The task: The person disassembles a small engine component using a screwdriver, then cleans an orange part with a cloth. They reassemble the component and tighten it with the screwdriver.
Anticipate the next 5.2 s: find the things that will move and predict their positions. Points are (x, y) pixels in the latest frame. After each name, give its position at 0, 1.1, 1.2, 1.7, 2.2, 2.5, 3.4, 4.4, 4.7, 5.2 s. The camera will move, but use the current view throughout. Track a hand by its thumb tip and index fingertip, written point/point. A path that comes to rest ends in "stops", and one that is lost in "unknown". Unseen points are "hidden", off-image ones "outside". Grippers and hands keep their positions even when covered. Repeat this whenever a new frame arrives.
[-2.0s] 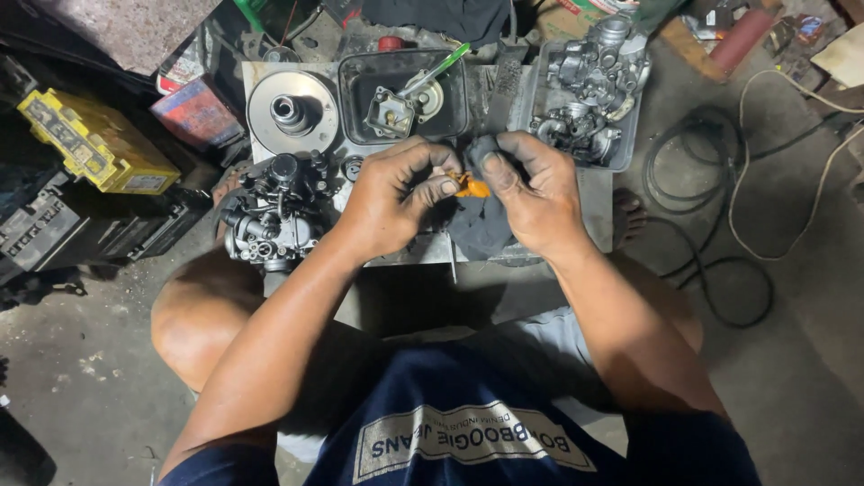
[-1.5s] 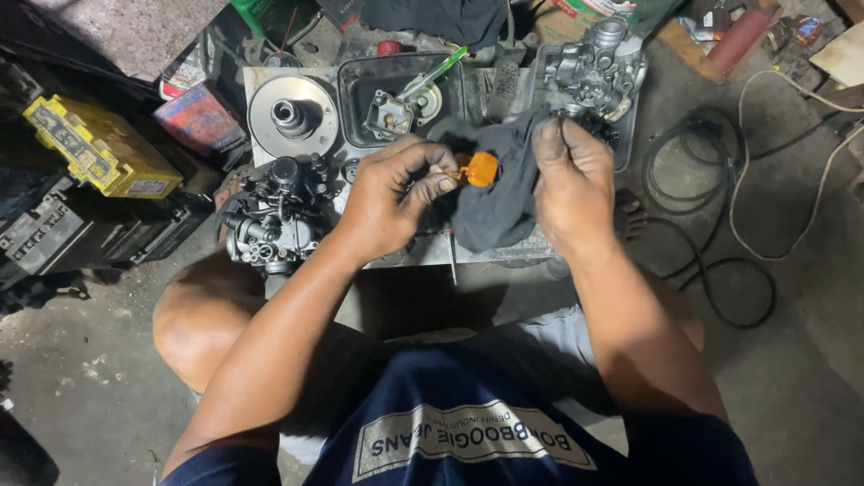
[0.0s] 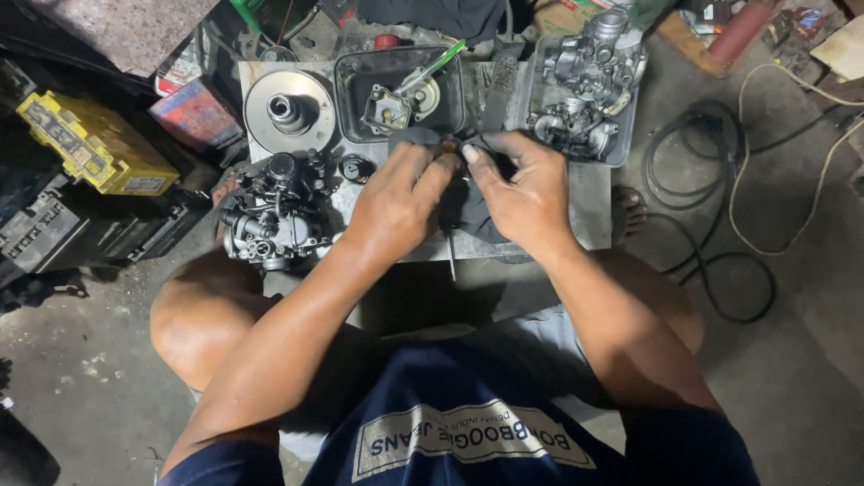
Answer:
orange carburetor float: (450, 147) (461, 170) (468, 170) (461, 157) (455, 184) (454, 185) (458, 172) (447, 134) (456, 139) (454, 135)
dark grey cloth: (470, 196) (481, 197) (484, 197) (492, 176) (479, 201) (480, 198) (479, 198) (463, 195) (469, 197) (474, 194)
left hand: (450, 172)/(460, 158) (450, 167)/(447, 164) (451, 171)/(446, 165) (439, 161)/(443, 163) (447, 172)/(450, 174) (445, 167)/(447, 172) (438, 164)/(443, 174) (427, 139)/(431, 150) (435, 145)/(441, 154) (424, 143)/(430, 150)
right hand: (468, 155)/(473, 149) (471, 166)/(479, 145) (477, 153)/(480, 146) (527, 113)/(514, 145) (464, 158)/(482, 158) (456, 154)/(479, 153) (484, 157)/(480, 144) (450, 166)/(454, 161) (461, 170)/(471, 150) (485, 142)/(490, 131)

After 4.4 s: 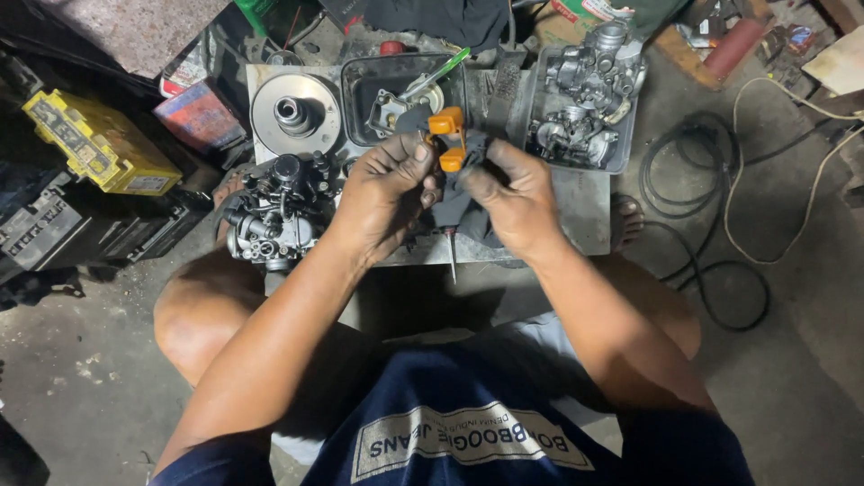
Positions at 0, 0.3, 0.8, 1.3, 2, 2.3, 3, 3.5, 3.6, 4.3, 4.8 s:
orange carburetor float: (447, 139) (455, 144) (454, 141) (445, 123) (452, 132) (447, 125) (442, 128) (438, 118) (437, 117) (445, 128) (441, 122)
dark grey cloth: (462, 200) (468, 202) (472, 199) (468, 190) (469, 186) (480, 168) (469, 178) (470, 168) (464, 170) (475, 159) (466, 173)
left hand: (427, 144)/(430, 155) (435, 150)/(441, 159) (424, 148)/(430, 155) (440, 150)/(434, 145) (444, 155)/(442, 151) (436, 143)/(436, 143) (430, 145)/(433, 150) (423, 134)/(427, 139) (421, 133)/(425, 139) (445, 153)/(443, 154) (435, 146)/(436, 148)
right hand: (449, 170)/(454, 166) (460, 175)/(471, 156) (484, 148)/(489, 136) (448, 158)/(454, 139) (477, 131)/(475, 143) (516, 113)/(498, 133) (465, 143)/(474, 156) (484, 139)/(474, 155) (473, 153)/(465, 160) (460, 155)/(469, 142) (452, 159)/(464, 127)

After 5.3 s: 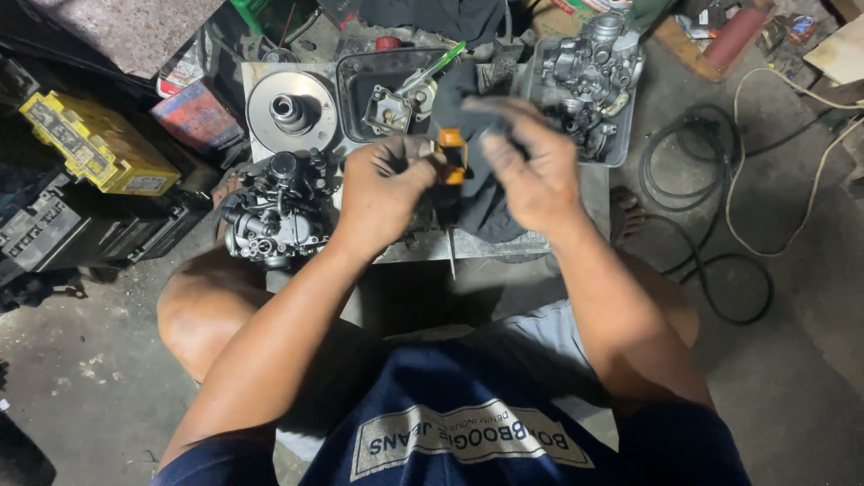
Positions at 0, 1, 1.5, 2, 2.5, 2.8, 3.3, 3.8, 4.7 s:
orange carburetor float: (451, 155) (446, 158) (440, 150) (444, 151) (459, 155) (471, 154) (464, 166) (446, 138) (441, 132)
dark grey cloth: (477, 169) (479, 203) (466, 196) (466, 196) (470, 195) (488, 154) (477, 199) (469, 185) (460, 166)
left hand: (433, 160)/(432, 156) (435, 177)/(436, 171) (442, 176)/(437, 171) (447, 185)/(440, 175) (457, 195)/(449, 179) (446, 187)/(448, 159) (436, 183)/(450, 164) (441, 161)/(428, 141) (432, 152)/(425, 138)
right hand: (482, 133)/(468, 111) (483, 162)/(454, 133) (465, 161)/(441, 123) (459, 161)/(451, 138) (476, 139)/(467, 141) (539, 97)/(515, 81) (470, 161)/(468, 133) (467, 150)/(471, 125) (449, 167)/(454, 145)

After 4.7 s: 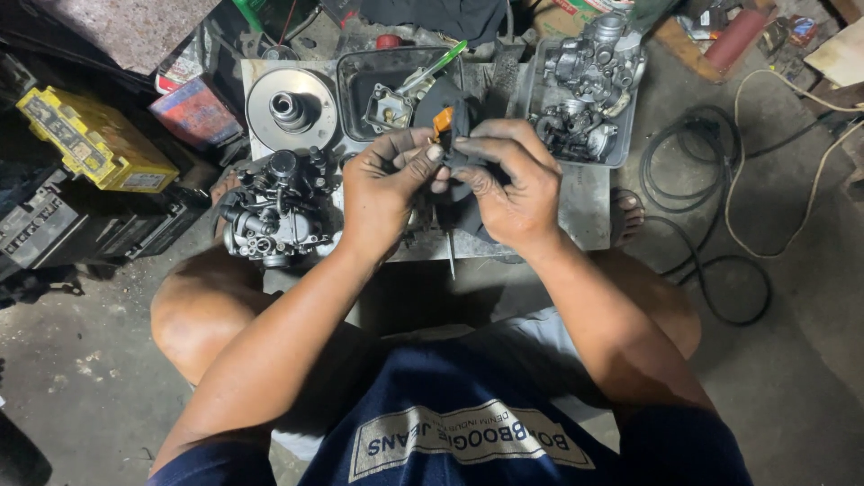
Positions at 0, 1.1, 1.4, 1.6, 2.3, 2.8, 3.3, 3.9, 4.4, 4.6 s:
orange carburetor float: (443, 130) (463, 182) (458, 179) (456, 180) (450, 172) (452, 172) (453, 158) (457, 157) (447, 151) (456, 154)
dark grey cloth: (462, 165) (452, 164) (458, 170) (465, 174) (469, 194) (474, 192) (477, 181) (470, 200) (472, 197) (486, 211)
left hand: (434, 150)/(426, 136) (448, 174)/(441, 168) (443, 174)/(438, 170) (442, 173)/(436, 169) (431, 169)/(427, 168) (432, 169)/(436, 166) (430, 156)/(433, 149) (439, 157)/(436, 147) (427, 149)/(430, 139) (435, 150)/(437, 143)
right hand: (451, 165)/(456, 143) (461, 155)/(459, 144) (466, 154)/(465, 150) (465, 156)/(471, 150) (456, 159)/(467, 133) (462, 154)/(480, 143) (495, 132)/(499, 126) (463, 156)/(460, 155) (481, 141)/(476, 142) (457, 164)/(467, 152)

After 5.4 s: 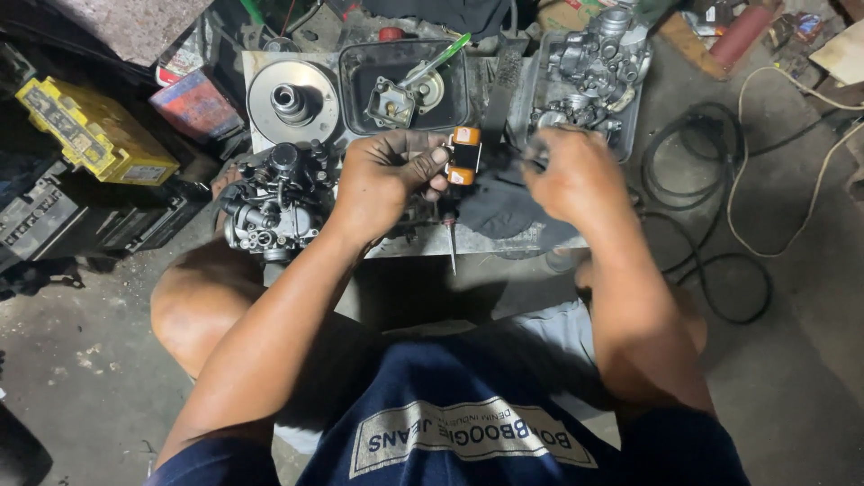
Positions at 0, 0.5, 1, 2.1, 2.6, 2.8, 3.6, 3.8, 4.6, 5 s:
orange carburetor float: (463, 155) (445, 154) (431, 163) (302, 103) (304, 99) (332, 115) (376, 140) (382, 141) (383, 140) (381, 128)
left hand: (440, 152)/(438, 145) (424, 152)/(419, 143) (410, 162)/(404, 154) (281, 114)/(282, 111) (281, 112)/(285, 106) (311, 126)/(312, 123) (356, 149)/(358, 144) (362, 150)/(363, 149) (364, 150)/(366, 147) (356, 136)/(358, 133)
right hand: (528, 170)/(531, 158) (533, 155)/(526, 153) (454, 186)/(444, 127) (428, 156)/(414, 147) (421, 159)/(413, 157) (412, 149)/(417, 158) (426, 155)/(396, 113) (421, 159)/(411, 131) (412, 156)/(393, 153) (404, 136)/(404, 130)

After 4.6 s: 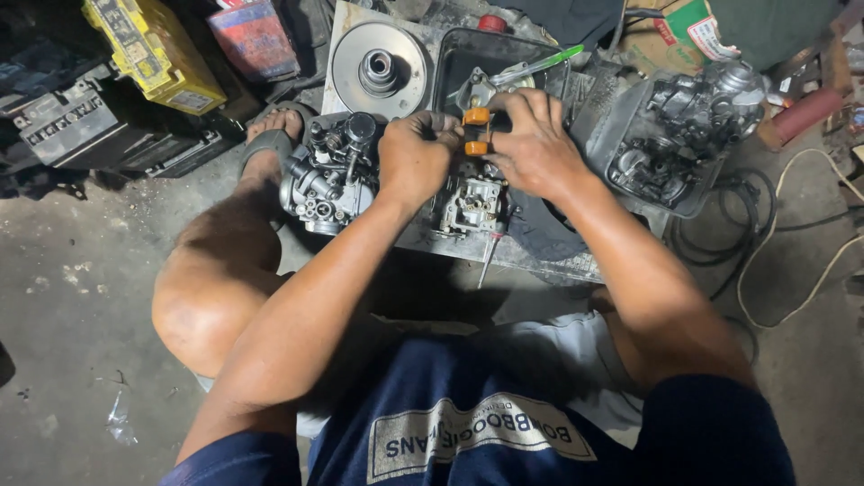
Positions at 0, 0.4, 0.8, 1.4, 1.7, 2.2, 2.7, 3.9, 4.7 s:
orange carburetor float: (475, 132) (480, 121) (531, 124) (562, 145) (557, 141) (560, 148) (564, 142) (558, 134) (565, 133)
tiny metal float needle valve: hidden hidden (556, 121) (591, 143) (582, 154) (573, 148) (571, 138) (588, 144) (561, 150)
left hand: (453, 137)/(454, 134) (454, 122)/(453, 118) (509, 123)/(506, 114) (539, 142)/(539, 125) (543, 141)/(539, 127) (540, 159)/(536, 130) (539, 161)/(533, 122) (536, 159)/(528, 124) (545, 168)/(535, 127)
right hand: (489, 154)/(473, 146) (503, 135)/(504, 129) (566, 123)/(567, 123) (599, 153)/(596, 129) (594, 158)/(594, 143) (579, 154)/(586, 147) (585, 143)/(588, 133) (588, 150)/(599, 149) (567, 151)/(636, 109)

